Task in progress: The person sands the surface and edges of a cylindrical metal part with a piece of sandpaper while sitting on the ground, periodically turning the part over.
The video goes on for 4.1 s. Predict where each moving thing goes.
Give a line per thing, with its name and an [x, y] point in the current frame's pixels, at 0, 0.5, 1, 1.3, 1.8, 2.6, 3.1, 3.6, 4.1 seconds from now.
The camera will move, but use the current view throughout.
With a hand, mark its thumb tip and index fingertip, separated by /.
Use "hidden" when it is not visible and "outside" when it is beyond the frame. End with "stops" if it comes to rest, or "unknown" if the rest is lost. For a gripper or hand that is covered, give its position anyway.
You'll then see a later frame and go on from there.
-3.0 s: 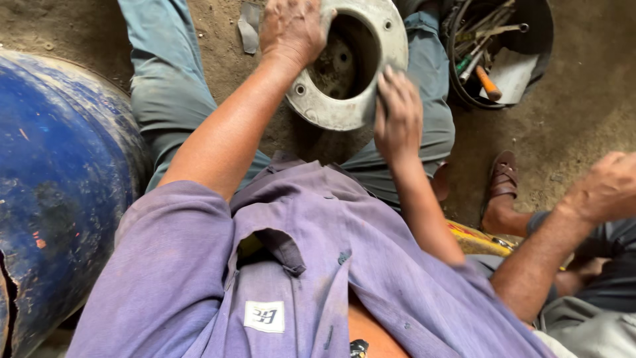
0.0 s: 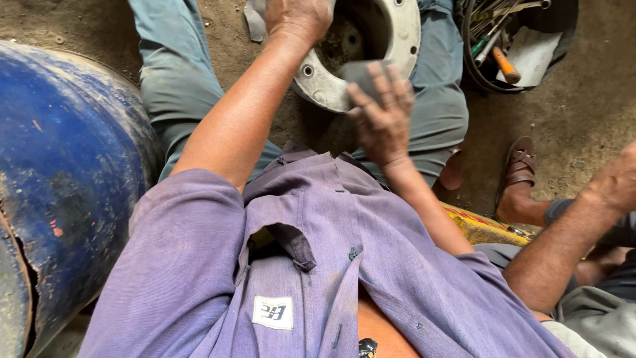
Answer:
dark gray sandpaper piece: [366, 82] [398, 72] [365, 87] [369, 102] [351, 105] [360, 92] [392, 70] [394, 70] [387, 81]
right hand: [354, 108]/[353, 88] [370, 97]/[372, 78] [351, 112]/[353, 92] [344, 137]/[351, 105] [337, 142]/[338, 106] [333, 137]/[343, 94] [362, 99]/[374, 67] [359, 99]/[374, 67] [343, 113]/[372, 74]

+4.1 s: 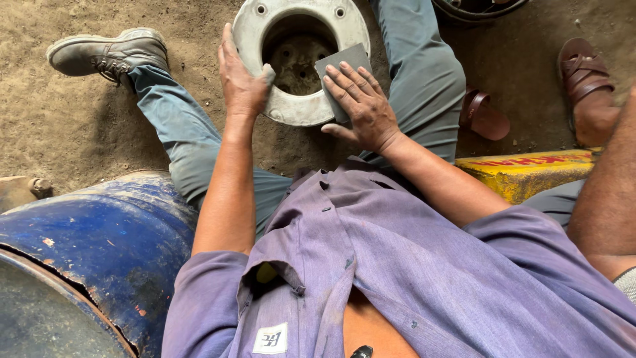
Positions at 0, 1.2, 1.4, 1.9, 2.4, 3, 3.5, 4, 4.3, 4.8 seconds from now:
cylindrical flanged metal part: [301, 55] [295, 55] [293, 51] [296, 51] [295, 53] [291, 57] [288, 58] [291, 56] [291, 55] [287, 60]
dark gray sandpaper piece: [344, 73] [351, 33] [337, 52] [325, 75] [324, 97] [335, 79] [337, 48] [342, 46] [326, 75] [349, 39]
left hand: [266, 72]/[223, 26] [257, 63]/[214, 21] [258, 58]/[215, 23] [257, 52]/[224, 30] [257, 60]/[216, 21] [254, 63]/[211, 16] [253, 63]/[209, 17] [253, 61]/[209, 17] [255, 59]/[211, 20] [278, 81]/[203, 63]
right hand: [323, 125]/[328, 77] [334, 85]/[337, 36] [326, 105]/[322, 56] [324, 125]/[318, 87] [322, 140]/[316, 106] [329, 122]/[322, 80] [324, 102]/[321, 61] [330, 92]/[326, 56] [327, 119]/[315, 87] [339, 74]/[337, 45]

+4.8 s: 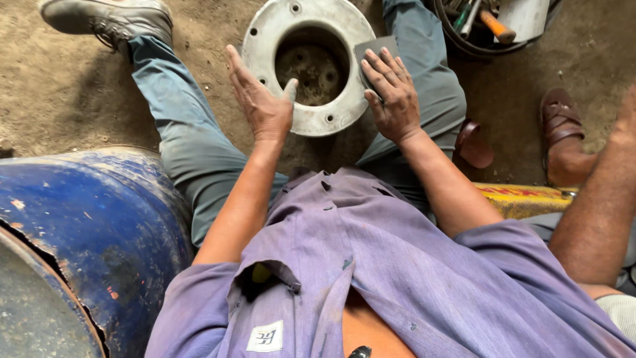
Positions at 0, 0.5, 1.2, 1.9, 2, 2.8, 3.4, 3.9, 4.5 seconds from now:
cylindrical flanged metal part: [311, 66] [323, 57] [315, 62] [315, 61] [316, 60] [313, 63] [321, 63] [328, 88] [324, 75]
dark gray sandpaper piece: [378, 60] [385, 85] [366, 73] [375, 86] [373, 64] [363, 30] [367, 81] [384, 93] [378, 86]
left hand: [295, 83]/[226, 49] [290, 66]/[254, 6] [275, 47]/[262, 23] [275, 47]/[263, 26] [278, 45]/[264, 23] [276, 52]/outside [287, 43]/outside [307, 64]/[280, 15] [293, 68]/[251, 19]
right hand: [364, 90]/[364, 62] [362, 114]/[368, 82] [357, 107]/[353, 79] [360, 112]/[358, 84] [358, 93]/[356, 65] [344, 54]/[343, 29] [362, 106]/[356, 82] [375, 127]/[377, 98] [362, 115]/[363, 84]

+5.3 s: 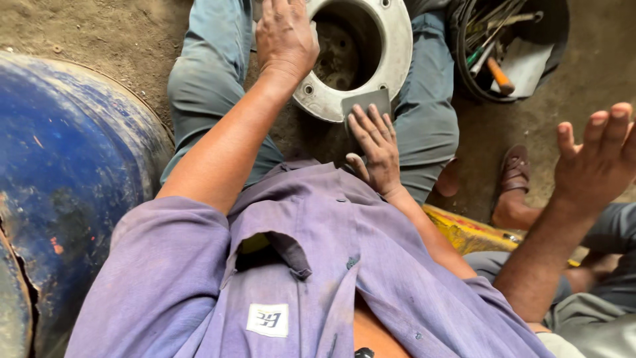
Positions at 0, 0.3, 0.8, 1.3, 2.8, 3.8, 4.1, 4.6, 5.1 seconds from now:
cylindrical flanged metal part: [346, 48] [341, 42] [346, 39] [348, 53] [335, 61] [332, 62] [336, 59] [338, 59] [333, 63]
dark gray sandpaper piece: [366, 110] [400, 15] [407, 17] [386, 93] [401, 93] [400, 44] [401, 36] [409, 47] [402, 66]
left hand: [312, 22]/outside [311, 20]/outside [302, 23]/outside [315, 27]/outside [320, 19]/outside [330, 25]/outside [340, 11]/outside [343, 14]/outside [337, 20]/outside
right hand: [348, 148]/[353, 112] [383, 46]/[385, 16] [381, 49]/[391, 17] [354, 122]/[370, 88] [363, 112]/[386, 82] [369, 64]/[384, 34] [371, 55]/[385, 24] [377, 71]/[393, 38] [372, 86]/[389, 58]

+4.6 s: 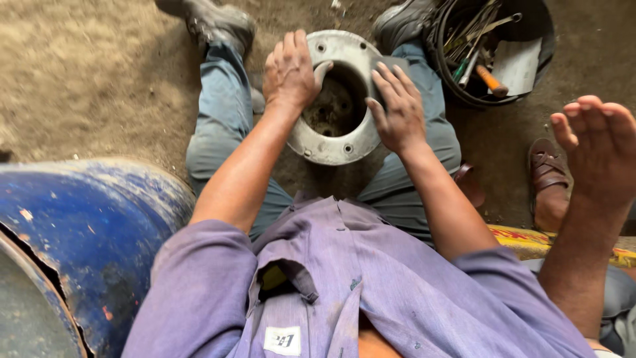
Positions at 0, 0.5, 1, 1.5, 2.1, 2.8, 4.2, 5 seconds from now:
dark gray sandpaper piece: [391, 76] [389, 91] [385, 89] [395, 89] [390, 62] [379, 74] [396, 57] [387, 50]
right hand: [369, 100]/[375, 72] [368, 113]/[376, 88] [367, 109]/[372, 85] [380, 77]/[398, 68] [396, 76]/[411, 56] [366, 77]/[390, 48] [379, 62]/[404, 46] [368, 53]/[398, 38]

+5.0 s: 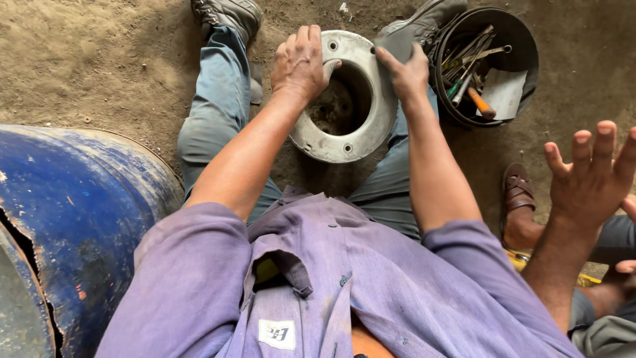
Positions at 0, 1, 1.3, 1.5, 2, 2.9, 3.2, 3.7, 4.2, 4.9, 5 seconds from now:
cylindrical flanged metal part: [338, 97] [340, 98] [340, 98] [342, 100] [339, 96] [341, 88] [340, 90] [338, 91] [342, 89] [346, 84] [346, 85]
dark gray sandpaper piece: [396, 50] [393, 43] [410, 81] [403, 58] [409, 84] [397, 54] [386, 109] [394, 71] [383, 96] [390, 97] [383, 128]
left hand: [338, 62]/[316, 32] [339, 62]/[318, 32] [339, 61]/[317, 30] [341, 65]/[316, 35] [338, 63]/[315, 32] [339, 52]/[317, 23] [338, 53]/[314, 19] [339, 56]/[314, 24] [335, 53]/[308, 25] [325, 58]/[296, 34] [324, 61]/[296, 34]
right hand: [377, 49]/[408, 39] [375, 42]/[399, 38] [393, 83]/[412, 74] [385, 64]/[410, 53] [393, 82]/[408, 77] [377, 63]/[422, 32] [373, 109]/[374, 98] [374, 74]/[381, 63] [371, 105]/[375, 94] [386, 109]/[385, 94] [374, 138]/[372, 124]

